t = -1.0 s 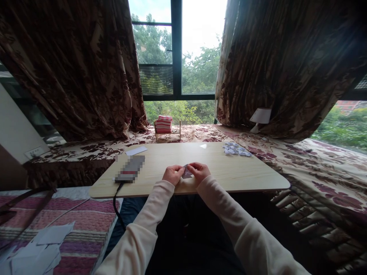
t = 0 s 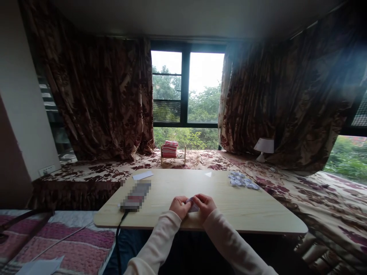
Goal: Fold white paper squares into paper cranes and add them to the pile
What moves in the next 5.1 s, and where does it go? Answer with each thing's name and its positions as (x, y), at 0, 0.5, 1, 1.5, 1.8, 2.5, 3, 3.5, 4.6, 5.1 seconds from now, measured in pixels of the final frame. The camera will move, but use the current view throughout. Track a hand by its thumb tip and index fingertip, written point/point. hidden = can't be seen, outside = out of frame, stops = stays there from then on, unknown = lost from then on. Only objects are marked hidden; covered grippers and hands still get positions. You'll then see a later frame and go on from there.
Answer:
right hand: (192, 198)/(191, 200) (191, 197)/(190, 198) (194, 197)/(193, 197) (195, 195)/(194, 198) (196, 194)/(195, 198) (196, 194)/(195, 195) (198, 191)/(197, 191) (196, 201)/(194, 196) (196, 202)/(194, 203) (196, 202)/(194, 203)

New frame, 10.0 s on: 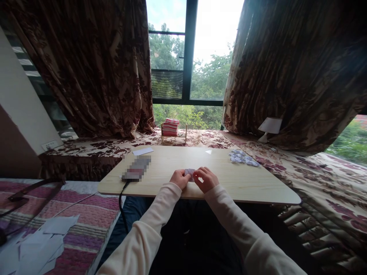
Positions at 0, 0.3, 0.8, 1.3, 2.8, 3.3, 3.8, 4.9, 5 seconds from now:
right hand: (196, 176)/(193, 177) (197, 176)/(193, 178) (195, 176)/(193, 177) (193, 170)/(193, 171) (193, 169)/(193, 169) (194, 169)/(194, 169) (195, 169)/(194, 169) (192, 171)/(191, 171) (191, 172)/(190, 171)

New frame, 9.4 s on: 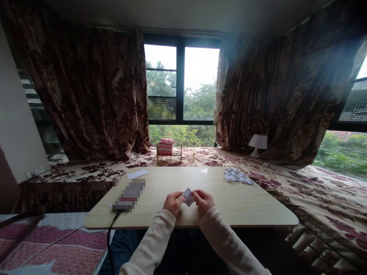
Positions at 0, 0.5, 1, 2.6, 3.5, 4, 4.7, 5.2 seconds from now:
left hand: (187, 196)/(190, 197) (188, 193)/(189, 196) (185, 191)/(185, 191) unknown
right hand: (191, 192)/(190, 193) (191, 192)/(190, 192) (192, 191)/(191, 190) (189, 201)/(187, 193) (188, 196)/(188, 195) stops

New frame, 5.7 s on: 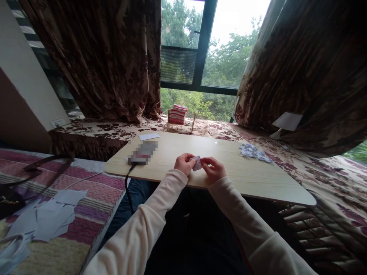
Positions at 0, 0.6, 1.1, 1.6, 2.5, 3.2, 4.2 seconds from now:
left hand: (196, 155)/(196, 157) (197, 156)/(197, 158) (198, 157)/(198, 158) (199, 157)/(199, 158) (201, 160)/(200, 160) (200, 161)/(198, 154) (197, 156)/(198, 157)

